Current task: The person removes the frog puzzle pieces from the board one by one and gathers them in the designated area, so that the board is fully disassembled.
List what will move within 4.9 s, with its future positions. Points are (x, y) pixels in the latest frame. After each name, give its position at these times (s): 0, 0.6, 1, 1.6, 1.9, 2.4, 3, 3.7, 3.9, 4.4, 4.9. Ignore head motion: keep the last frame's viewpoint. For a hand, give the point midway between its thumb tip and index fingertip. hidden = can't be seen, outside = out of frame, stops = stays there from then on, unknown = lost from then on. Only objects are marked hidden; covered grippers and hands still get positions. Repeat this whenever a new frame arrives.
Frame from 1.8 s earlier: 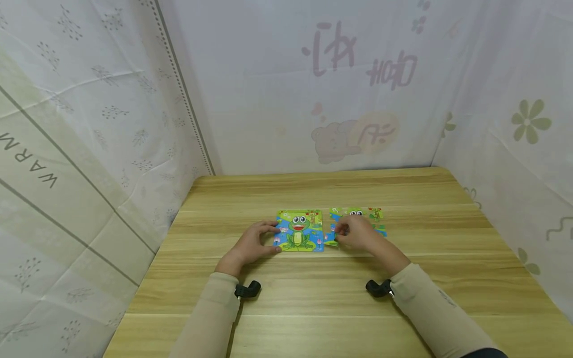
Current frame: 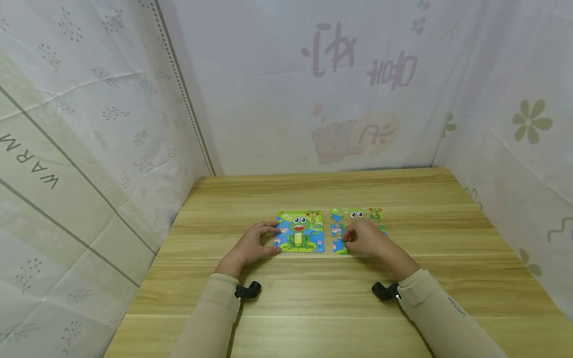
right hand: (341, 246) (339, 243) (330, 239) (315, 239) (308, 239) (299, 240) stops

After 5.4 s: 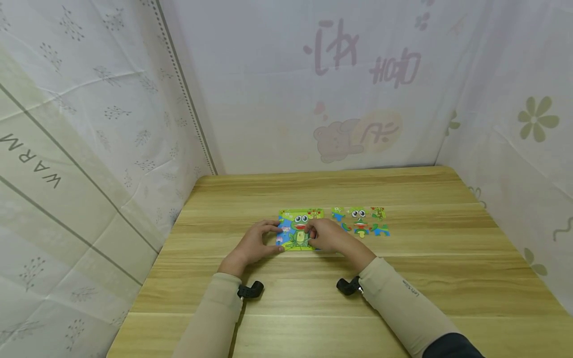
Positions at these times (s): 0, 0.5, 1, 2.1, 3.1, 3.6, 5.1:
frog belly puzzle piece: (301, 240) (301, 240) (301, 240) (322, 237) (346, 240) (357, 239) (363, 245)
right hand: (301, 239) (301, 240) (301, 241) (324, 237) (349, 240) (359, 240) (366, 246)

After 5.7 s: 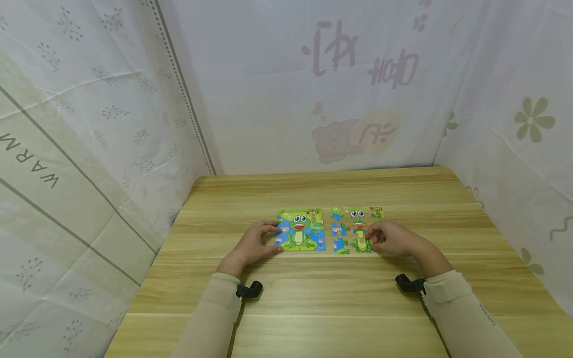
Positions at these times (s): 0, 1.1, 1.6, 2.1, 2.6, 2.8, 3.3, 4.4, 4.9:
blue puzzle piece with frog foot: (317, 243) (317, 243) (317, 243) (317, 243) (316, 242) (316, 242) (316, 240) (316, 239) (334, 238)
right hand: (365, 245) (346, 235) (320, 238) (310, 243) (311, 243) (311, 243) (311, 243) (315, 236) (333, 235)

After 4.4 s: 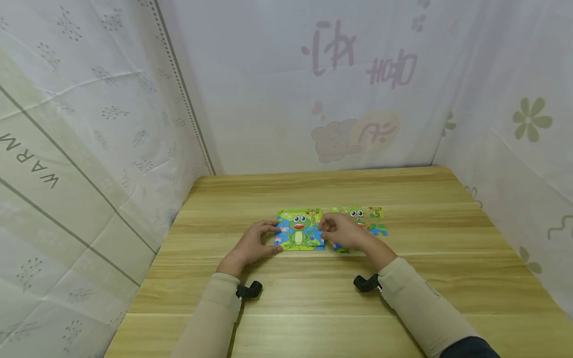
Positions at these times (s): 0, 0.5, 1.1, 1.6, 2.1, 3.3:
blue puzzle piece with frog foot: (316, 239) (334, 237) (356, 238) (376, 241) (385, 245) (387, 247)
right hand: (315, 235) (333, 234) (355, 234) (375, 236) (385, 241) (386, 243)

